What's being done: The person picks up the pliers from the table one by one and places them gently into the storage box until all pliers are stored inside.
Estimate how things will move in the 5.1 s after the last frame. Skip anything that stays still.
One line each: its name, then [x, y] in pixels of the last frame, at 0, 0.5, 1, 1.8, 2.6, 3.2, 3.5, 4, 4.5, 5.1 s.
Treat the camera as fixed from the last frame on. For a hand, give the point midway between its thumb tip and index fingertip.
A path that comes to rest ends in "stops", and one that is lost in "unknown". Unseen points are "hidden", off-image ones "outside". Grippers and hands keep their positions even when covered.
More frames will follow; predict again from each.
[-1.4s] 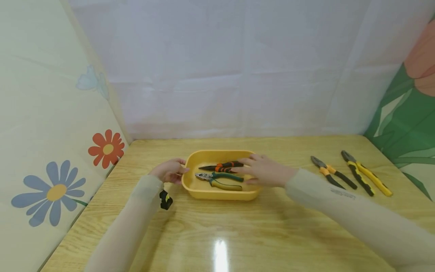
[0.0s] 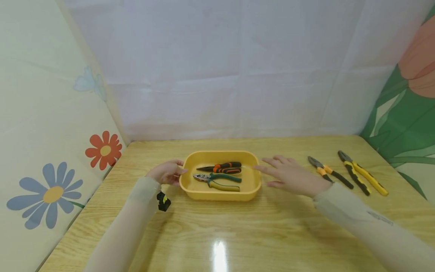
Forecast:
right hand: [265, 176] [272, 177] [279, 177] [288, 179] [300, 181] [308, 177] [313, 176] [318, 175] [322, 178] [322, 179]

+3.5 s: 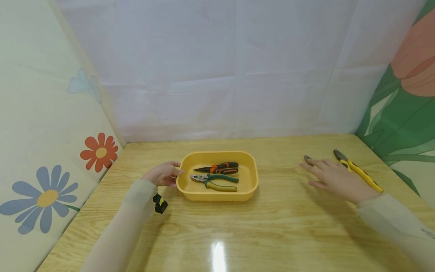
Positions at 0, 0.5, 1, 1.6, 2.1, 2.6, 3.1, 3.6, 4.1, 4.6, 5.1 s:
orange and black combination pliers: [309, 160] [309, 160] [309, 160] [309, 160] [320, 168] [320, 170] [319, 170] [316, 164] [311, 163] [308, 163] [301, 163]
right hand: [310, 175] [315, 174] [318, 177] [319, 177] [319, 175] [323, 177] [323, 175] [316, 170] [314, 169] [312, 169] [307, 168]

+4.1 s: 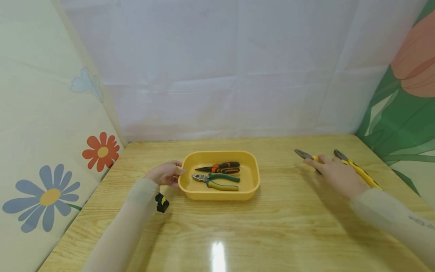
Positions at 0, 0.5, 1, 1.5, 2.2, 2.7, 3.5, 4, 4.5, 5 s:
orange and black combination pliers: [315, 161] [314, 160] [307, 160] [295, 160] [283, 158] [274, 158] [255, 159] [248, 165] [242, 168] [236, 170]
right hand: [315, 169] [313, 169] [308, 168] [297, 167] [284, 166] [275, 168] [260, 169] [257, 174] [252, 175] [243, 177]

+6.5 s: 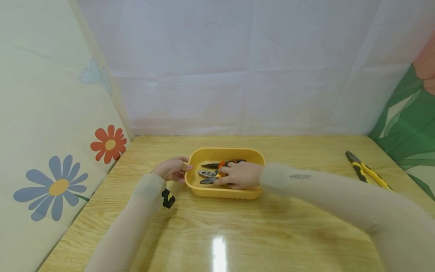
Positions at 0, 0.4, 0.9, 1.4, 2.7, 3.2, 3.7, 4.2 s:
right hand: [223, 188] [219, 190] [220, 189] [234, 184] [273, 178] [283, 176] [295, 176] [303, 177]

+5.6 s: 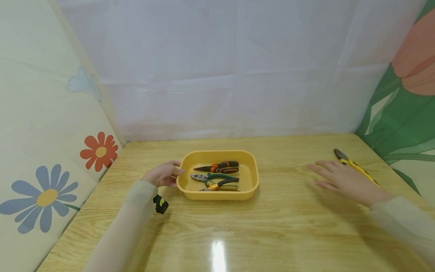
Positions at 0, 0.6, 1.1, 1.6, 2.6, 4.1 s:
right hand: [316, 176] [323, 178] [329, 174] [335, 173] [346, 172] [353, 173]

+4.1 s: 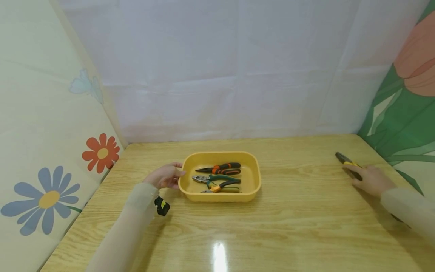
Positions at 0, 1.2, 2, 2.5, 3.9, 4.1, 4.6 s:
yellow and black combination pliers: [356, 171] [336, 163] [317, 164] [308, 165] [275, 166] [271, 166] [262, 168]
right hand: [356, 174] [338, 171] [320, 173] [313, 174] [283, 175] [280, 175] [271, 177]

